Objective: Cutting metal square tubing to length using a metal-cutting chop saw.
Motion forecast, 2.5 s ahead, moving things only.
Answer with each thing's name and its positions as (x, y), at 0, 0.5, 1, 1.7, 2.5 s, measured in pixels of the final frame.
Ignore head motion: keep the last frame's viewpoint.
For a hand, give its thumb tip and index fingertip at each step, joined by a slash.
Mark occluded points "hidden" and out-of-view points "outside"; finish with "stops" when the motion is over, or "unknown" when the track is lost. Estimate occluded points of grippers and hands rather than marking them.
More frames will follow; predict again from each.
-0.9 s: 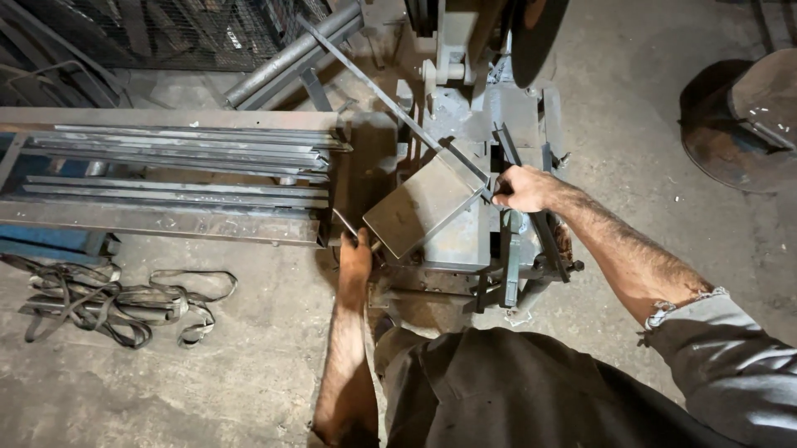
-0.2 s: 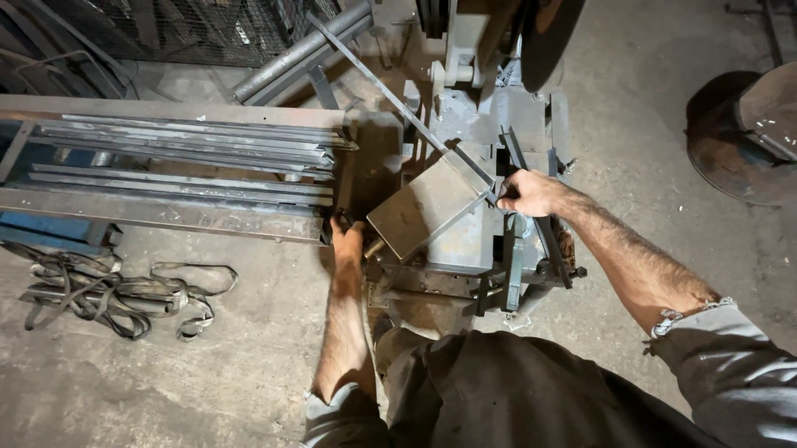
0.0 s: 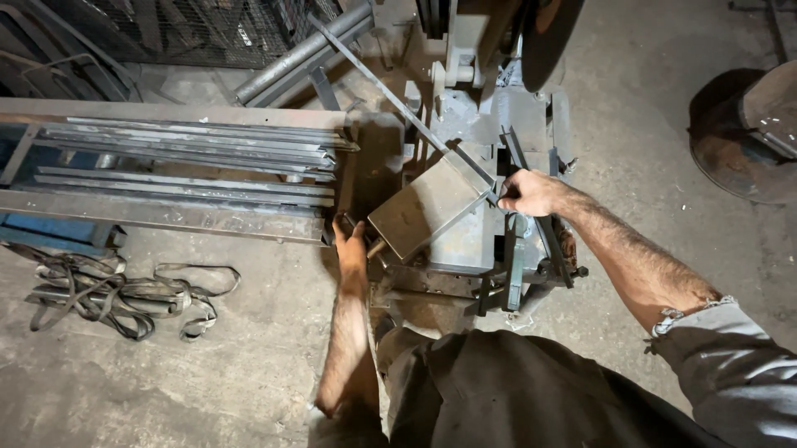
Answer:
metal vise screw handle: (356, 241) (378, 255) (377, 252) (375, 248) (370, 246)
left hand: (362, 223)/(342, 210) (371, 233)/(347, 216) (383, 265)/(374, 233) (367, 228)/(367, 237) (373, 253)/(360, 242)

